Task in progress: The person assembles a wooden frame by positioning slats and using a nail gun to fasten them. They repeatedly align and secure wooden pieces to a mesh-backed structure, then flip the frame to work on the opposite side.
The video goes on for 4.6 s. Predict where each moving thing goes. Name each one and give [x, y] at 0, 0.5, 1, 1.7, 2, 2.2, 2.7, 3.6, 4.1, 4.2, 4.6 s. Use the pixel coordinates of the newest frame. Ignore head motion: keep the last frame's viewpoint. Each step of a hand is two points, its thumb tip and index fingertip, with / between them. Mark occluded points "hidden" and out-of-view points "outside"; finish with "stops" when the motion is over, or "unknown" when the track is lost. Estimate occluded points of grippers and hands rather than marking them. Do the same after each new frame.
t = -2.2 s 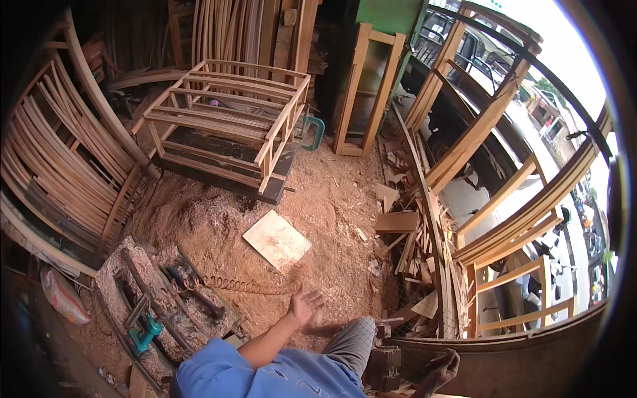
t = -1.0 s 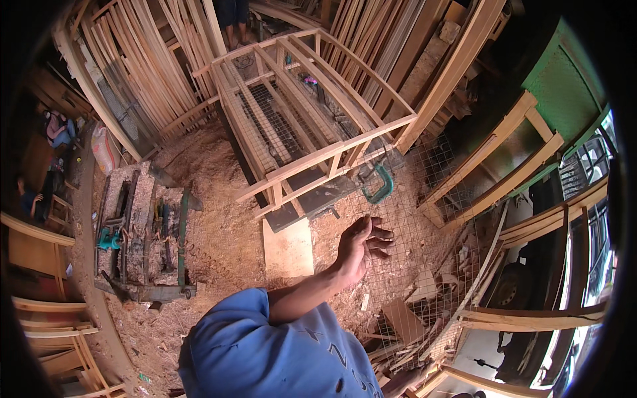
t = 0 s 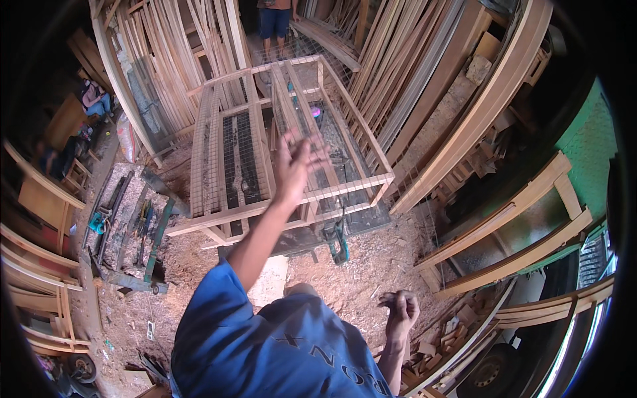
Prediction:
wire mesh sheet: [314, 174] [301, 129] [296, 148] [296, 148] [300, 144] [300, 138] [291, 138] [299, 140] [307, 152] [308, 157] [323, 139]
slatted wooden cage frame: [281, 149] [281, 149] [281, 149] [281, 149] [281, 149] [281, 149] [281, 149] [281, 149] [281, 149] [281, 177] [277, 157]
left hand: [302, 141]/[299, 128] [293, 85]/[282, 79] [288, 87]/[282, 87] [292, 97]/[284, 89] [289, 95]/[281, 90] [288, 98]/[281, 93] [287, 99]/[280, 94] [349, 199]/[353, 175] [343, 207]/[354, 193] [342, 205]/[353, 192] [333, 200]/[344, 189]
right hand: [404, 294]/[397, 293] [398, 173]/[399, 164] [379, 157]/[379, 150] [381, 165]/[382, 156] [378, 167]/[378, 154] [378, 170]/[378, 154] [379, 168]/[376, 154] [381, 165]/[379, 152] [382, 172]/[380, 160] [381, 171]/[379, 159] [373, 169]/[371, 159]

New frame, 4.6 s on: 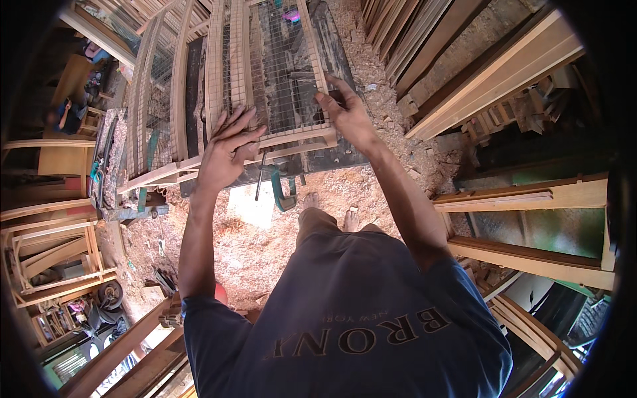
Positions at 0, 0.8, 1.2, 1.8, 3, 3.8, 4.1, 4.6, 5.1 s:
wire mesh sheet: [231, 65] [212, 73] [203, 67] [212, 56] [184, 67] [136, 52] [132, 56] [116, 87] [118, 104]
slatted wooden cage frame: [234, 78] [222, 85] [213, 78] [225, 71] [207, 74] [192, 67] [190, 75] [184, 93] [199, 94]
bunch of thin wooden strips: hidden hidden hidden hidden [237, 50] [237, 50] [237, 50] [232, 64] [235, 55]
left hand: [251, 144]/[266, 128] [230, 140]/[243, 115] [225, 138]/[238, 114] [230, 130]/[244, 104] [248, 133]/[254, 107] [132, 133]/[123, 131] [125, 165]/[116, 167] [120, 185]/[112, 187] [122, 197]/[115, 198]
right hand: [316, 96]/[326, 79] [300, 79]/[307, 64] [292, 78]/[299, 66] [302, 64]/[309, 52] [312, 77]/[314, 65] [301, 14]/[296, 2] [280, 60]/[272, 53] [234, 61]/[226, 59] [243, 64]/[234, 65]

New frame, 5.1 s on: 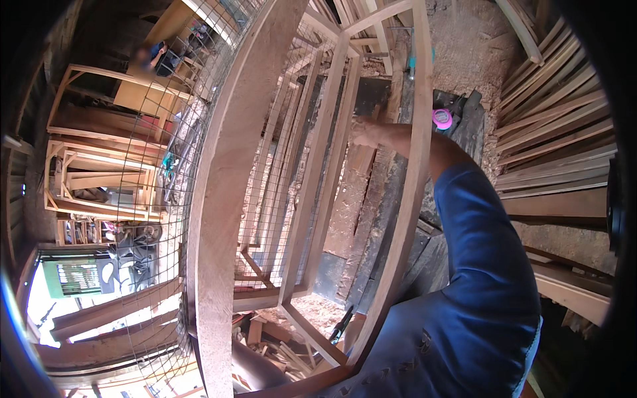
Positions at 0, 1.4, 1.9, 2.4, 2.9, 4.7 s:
wire mesh sheet: [194, 184] [284, 195] [299, 220] [325, 198] [326, 232] [318, 243]
slatted wooden cage frame: [299, 189] [306, 217] [290, 245] [318, 223] [315, 267] [308, 273]
bunch of thin wooden strips: [356, 129] [450, 207] [447, 198] [450, 206] stops
left hand: [200, 321]/[193, 318] [274, 314]/[273, 315] [344, 321]/[350, 314] [351, 330]/[358, 317] [338, 332]/[347, 322] [310, 318]/[308, 312]
right hand: [362, 141]/[351, 136] [433, 242]/[447, 210] [425, 239]/[432, 223] [441, 263]/[446, 249] [410, 334]/[414, 326] [395, 346]/[407, 335]

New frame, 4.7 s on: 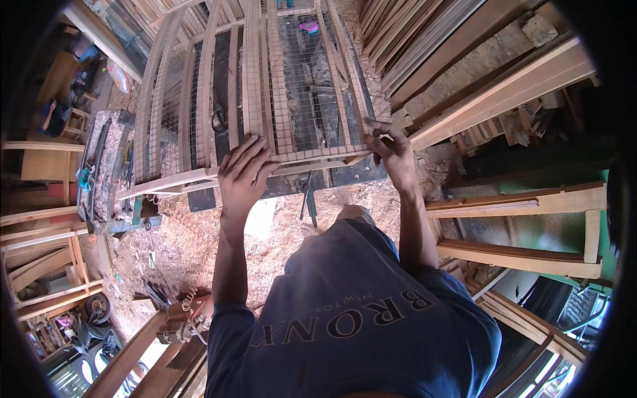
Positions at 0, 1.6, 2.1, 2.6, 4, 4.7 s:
wire mesh sheet: [249, 80] [233, 86] [250, 72] [250, 72] [233, 78] [256, 75]
single thin wooden slat: hidden hidden [343, 70] [368, 78] [324, 149] [332, 151]
left hand: [272, 162]/[266, 153] [278, 195]/[274, 187] [275, 298]/[285, 298] [280, 259]/[281, 255] [293, 159]/[308, 138] [295, 159]/[305, 144]
right hand: [368, 138]/[369, 126] [391, 129]/[390, 122] [343, 84]/[350, 80] [374, 82]/[372, 86] [373, 149]/[369, 135] [370, 155]/[372, 127]

